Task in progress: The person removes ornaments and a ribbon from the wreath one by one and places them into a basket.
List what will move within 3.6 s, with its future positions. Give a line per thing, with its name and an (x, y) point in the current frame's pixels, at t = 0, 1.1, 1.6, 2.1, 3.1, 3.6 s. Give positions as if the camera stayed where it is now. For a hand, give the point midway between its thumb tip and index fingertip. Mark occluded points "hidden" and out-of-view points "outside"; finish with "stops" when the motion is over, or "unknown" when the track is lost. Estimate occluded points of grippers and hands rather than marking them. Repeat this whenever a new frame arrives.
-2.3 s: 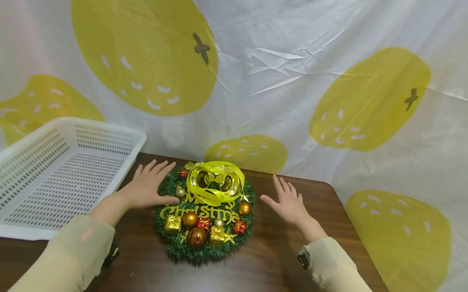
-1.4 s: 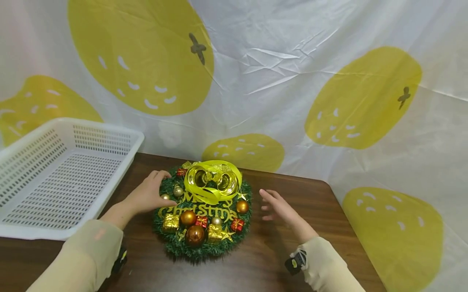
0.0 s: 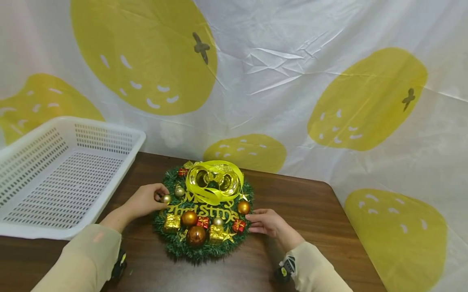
small gold ball ornament: (166, 199) (170, 185) (171, 177) (169, 170) (145, 147) (127, 141)
left hand: (176, 197) (178, 184) (180, 176) (178, 169) (157, 147) (140, 141)

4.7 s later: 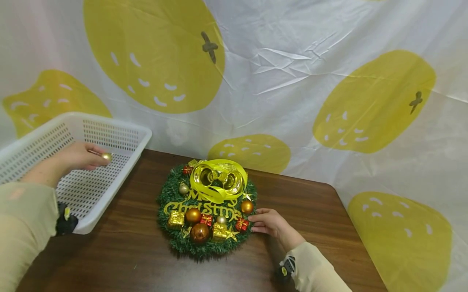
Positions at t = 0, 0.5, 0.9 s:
small gold ball ornament: (107, 157) (102, 184) (102, 184)
left hand: (118, 159) (121, 153) (140, 144)

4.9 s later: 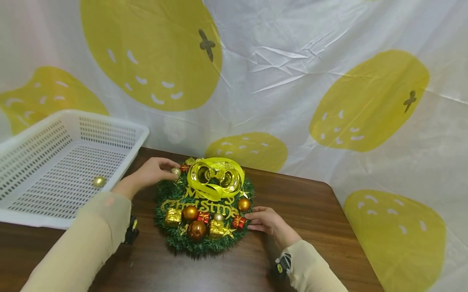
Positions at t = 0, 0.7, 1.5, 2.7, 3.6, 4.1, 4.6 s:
small gold ball ornament: (175, 172) (172, 162) (158, 149) (120, 140) (95, 145) (92, 158) (75, 215)
left hand: (186, 171) (182, 160) (170, 148) (137, 138) (114, 144) (108, 156) (122, 147)

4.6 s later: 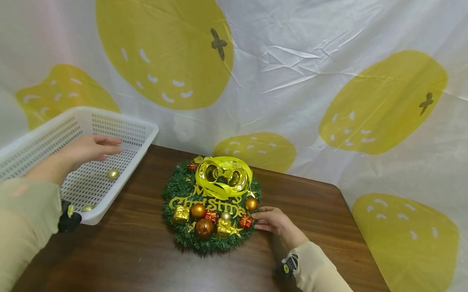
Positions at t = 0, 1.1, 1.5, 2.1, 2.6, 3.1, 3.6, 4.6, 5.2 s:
orange ball ornament: (198, 211) (198, 211) (198, 211) (198, 211) (198, 211) (198, 211) (199, 210) (199, 202) (197, 196)
left hand: (133, 145) (177, 145) (191, 155) (204, 175) (206, 185) (205, 192) (207, 202) (207, 199) (205, 192)

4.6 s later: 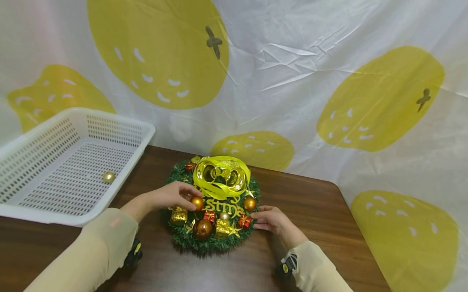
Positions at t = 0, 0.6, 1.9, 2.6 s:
orange ball ornament: (197, 203) (194, 196) (178, 167) (144, 152)
left hand: (205, 199) (203, 193) (187, 165) (157, 149)

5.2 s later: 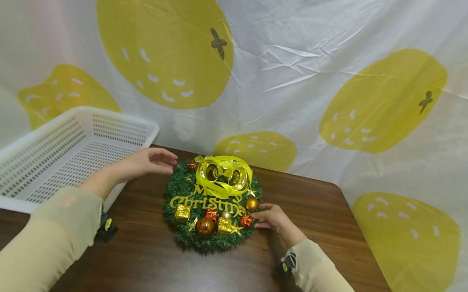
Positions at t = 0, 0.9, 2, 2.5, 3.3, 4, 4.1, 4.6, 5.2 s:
large shiny bronze ball ornament: (205, 226) (205, 226) (206, 227) (206, 226) (207, 215) (201, 195) (200, 192) (193, 177) (183, 162)
left hand: (181, 164) (211, 192) (213, 221) (211, 225) (214, 213) (211, 192) (210, 190) (204, 175) (193, 160)

